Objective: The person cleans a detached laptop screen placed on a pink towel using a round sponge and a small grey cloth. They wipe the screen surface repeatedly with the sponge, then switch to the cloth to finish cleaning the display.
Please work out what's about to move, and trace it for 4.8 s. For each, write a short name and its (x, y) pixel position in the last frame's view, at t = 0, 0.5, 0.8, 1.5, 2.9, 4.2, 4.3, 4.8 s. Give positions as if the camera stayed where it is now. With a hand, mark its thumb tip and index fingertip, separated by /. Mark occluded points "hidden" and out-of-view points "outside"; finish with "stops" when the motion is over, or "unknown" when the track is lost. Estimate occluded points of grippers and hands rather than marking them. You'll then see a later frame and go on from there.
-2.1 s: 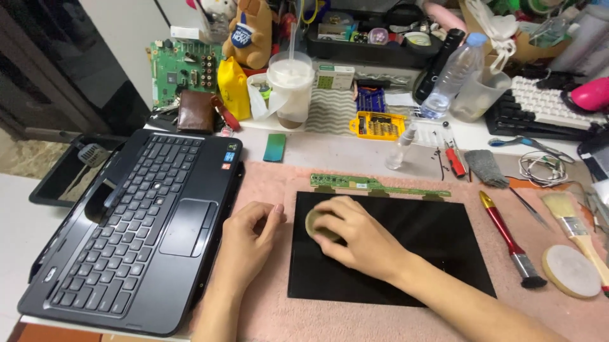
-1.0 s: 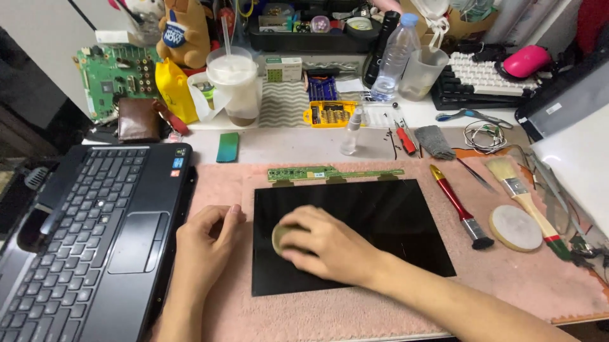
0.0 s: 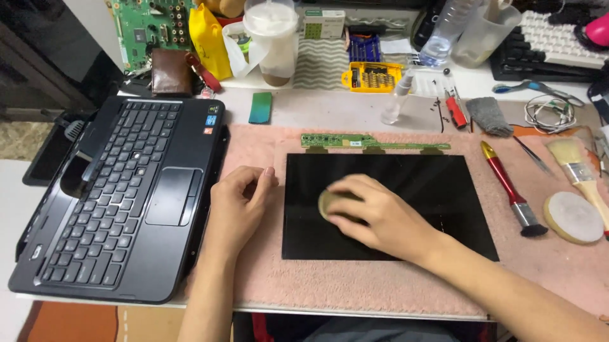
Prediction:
round olive-green sponge: (336, 204) (339, 199) (303, 238) (355, 224) (349, 193) (347, 201) (354, 222) (365, 238)
left hand: (271, 171)/(276, 184) (271, 170)/(276, 184) (271, 168)/(275, 184) (271, 172)/(278, 187) (272, 171)/(278, 188) (289, 186)/(287, 173) (288, 186)/(287, 173) (282, 185)/(285, 174)
right hand: (332, 218)/(328, 211) (337, 213)/(333, 207) (299, 254)/(293, 247) (356, 242)/(349, 231) (351, 207)/(331, 191) (342, 216)/(327, 201) (354, 240)/(337, 224) (366, 257)/(348, 239)

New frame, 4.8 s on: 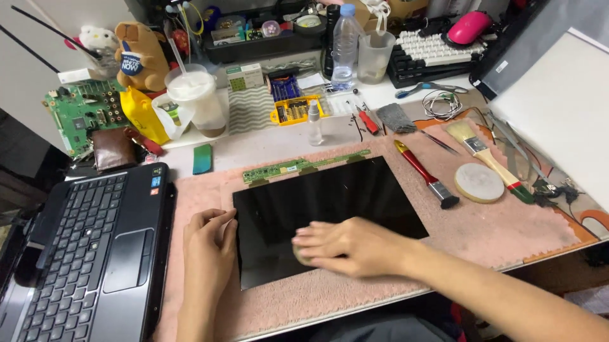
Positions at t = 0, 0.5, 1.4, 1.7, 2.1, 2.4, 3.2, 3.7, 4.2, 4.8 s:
round olive-green sponge: (308, 250) (317, 256) (314, 248) (306, 203) (318, 189) (335, 213) (328, 224) (346, 239) (359, 236) (361, 191)
left hand: (233, 224)/(235, 213) (233, 224)/(235, 213) (235, 226)/(237, 214) (235, 227)/(236, 214) (235, 228)/(236, 215) (236, 228)/(237, 216) (234, 227)/(235, 214) (232, 224)/(235, 215) (357, 249)/(345, 250) (361, 250)/(347, 260)
right hand: (313, 266)/(294, 255) (323, 274)/(303, 263) (320, 265)/(300, 253) (307, 219)/(294, 206) (316, 202)/(303, 186) (339, 227)/(322, 218) (330, 240)/(312, 226) (353, 260)/(331, 244) (372, 258)/(350, 242) (363, 204)/(346, 194)

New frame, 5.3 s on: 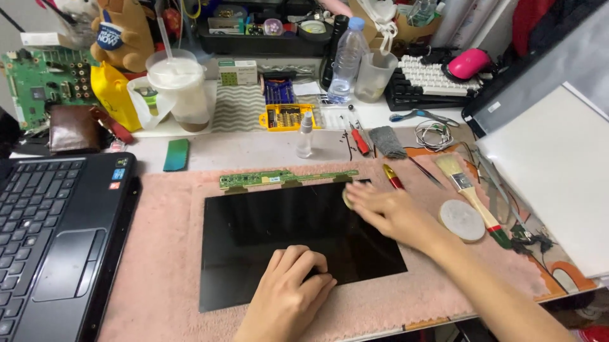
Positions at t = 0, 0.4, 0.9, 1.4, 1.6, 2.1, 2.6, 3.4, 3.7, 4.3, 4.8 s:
round olive-green sponge: (357, 197) (359, 205) (363, 216) (369, 224) (356, 256) (381, 261) (238, 288) (221, 289) (225, 291) (385, 235) (382, 239)
left hand: (335, 276)/(319, 285) (335, 278)/(323, 281) (334, 278)/(322, 279) (332, 277)/(325, 274) (264, 236)/(258, 245) (160, 220)/(180, 216) (144, 225)/(164, 222) (151, 232)/(165, 220) (164, 231)/(177, 221) (174, 236)/(185, 230) (185, 243)/(194, 241)
right hand: (355, 211)/(343, 195) (357, 218)/(346, 211) (360, 231)/(347, 212) (367, 241)/(352, 222) (357, 279)/(337, 257) (385, 285)/(367, 263) (242, 314)/(220, 302) (214, 321)/(219, 300) (219, 315)/(210, 295) (385, 252)/(374, 232) (387, 269)/(366, 233)

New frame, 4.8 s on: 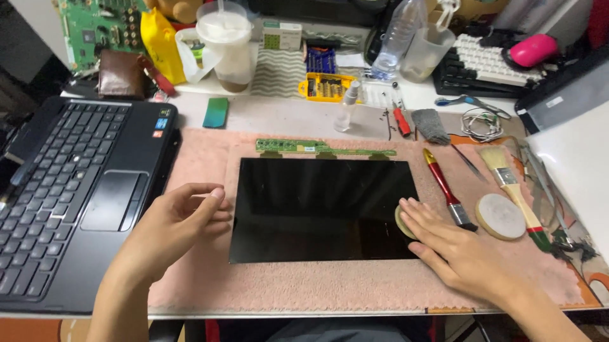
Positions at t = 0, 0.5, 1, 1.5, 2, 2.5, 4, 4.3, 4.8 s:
round olive-green sponge: (413, 219) (407, 221) (328, 222) (251, 224) (278, 213) (412, 202) (354, 197) (278, 201) (366, 174)
left hand: (222, 192)/(228, 193) (227, 193)/(233, 198) (226, 191)/(237, 194) (221, 186)/(226, 183) (201, 173)/(212, 166) (219, 184)/(230, 181) (229, 187)/(240, 186) (223, 182)/(236, 182) (207, 174)/(222, 170)
right hand: (414, 250)/(397, 211) (411, 251)/(391, 214) (332, 253)/(311, 221) (244, 247)/(232, 221) (270, 232)/(258, 203) (406, 220)/(395, 198) (367, 221)/(344, 195) (288, 224)/(265, 201) (380, 197)/(357, 176)

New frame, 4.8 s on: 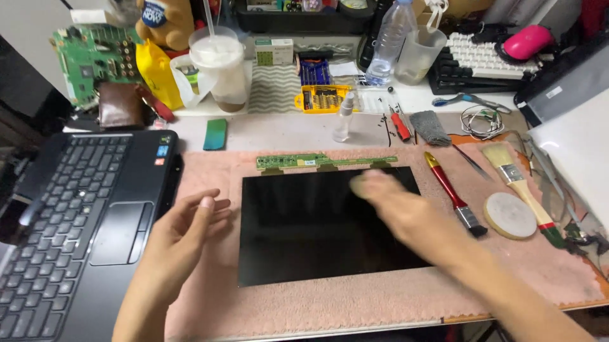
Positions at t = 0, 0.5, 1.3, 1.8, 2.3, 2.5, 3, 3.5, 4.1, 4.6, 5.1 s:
round olive-green sponge: (367, 185) (337, 199) (397, 177) (330, 187) (256, 185) (260, 166) (245, 218) (276, 257) (295, 233) (274, 239) (300, 209)
left hand: (208, 201)/(223, 194) (197, 189)/(212, 175) (191, 192)/(207, 176) (186, 188)/(206, 174) (178, 190)/(198, 173) (172, 190)/(191, 173) (170, 189)/(192, 173) (171, 191)/(192, 177) (224, 205)/(233, 201) (188, 208)/(194, 212) (237, 250)/(228, 259)
right hand: (383, 208)/(358, 188) (346, 218)/(328, 207) (401, 196)/(391, 172) (338, 210)/(319, 189) (263, 194)/(250, 187) (263, 162)/(256, 163) (256, 235)/(240, 209) (284, 236)/(273, 245) (291, 240)/(290, 226) (270, 242)/(263, 229) (298, 208)/(291, 185)

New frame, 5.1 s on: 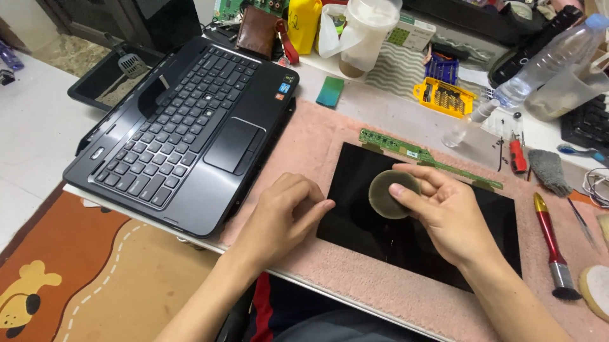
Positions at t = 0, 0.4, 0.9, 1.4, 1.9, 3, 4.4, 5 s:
round olive-green sponge: (394, 194) (366, 205) (380, 193) (378, 169) (349, 160) (348, 176) (337, 235) (360, 198)
left hand: (332, 205)/(319, 209) (370, 220)/(352, 178) (314, 176)/(328, 164) (289, 185)/(312, 164) (332, 233)/(327, 212) (323, 238)/(323, 189) (289, 203)/(314, 166) (302, 187)/(315, 162)
right hand: (395, 192)/(392, 169) (378, 202)/(365, 181) (391, 190)/(377, 178) (376, 185)/(381, 149) (340, 180)/(333, 153) (342, 195)/(330, 171) (338, 260)/(320, 235) (356, 228)/(344, 202)

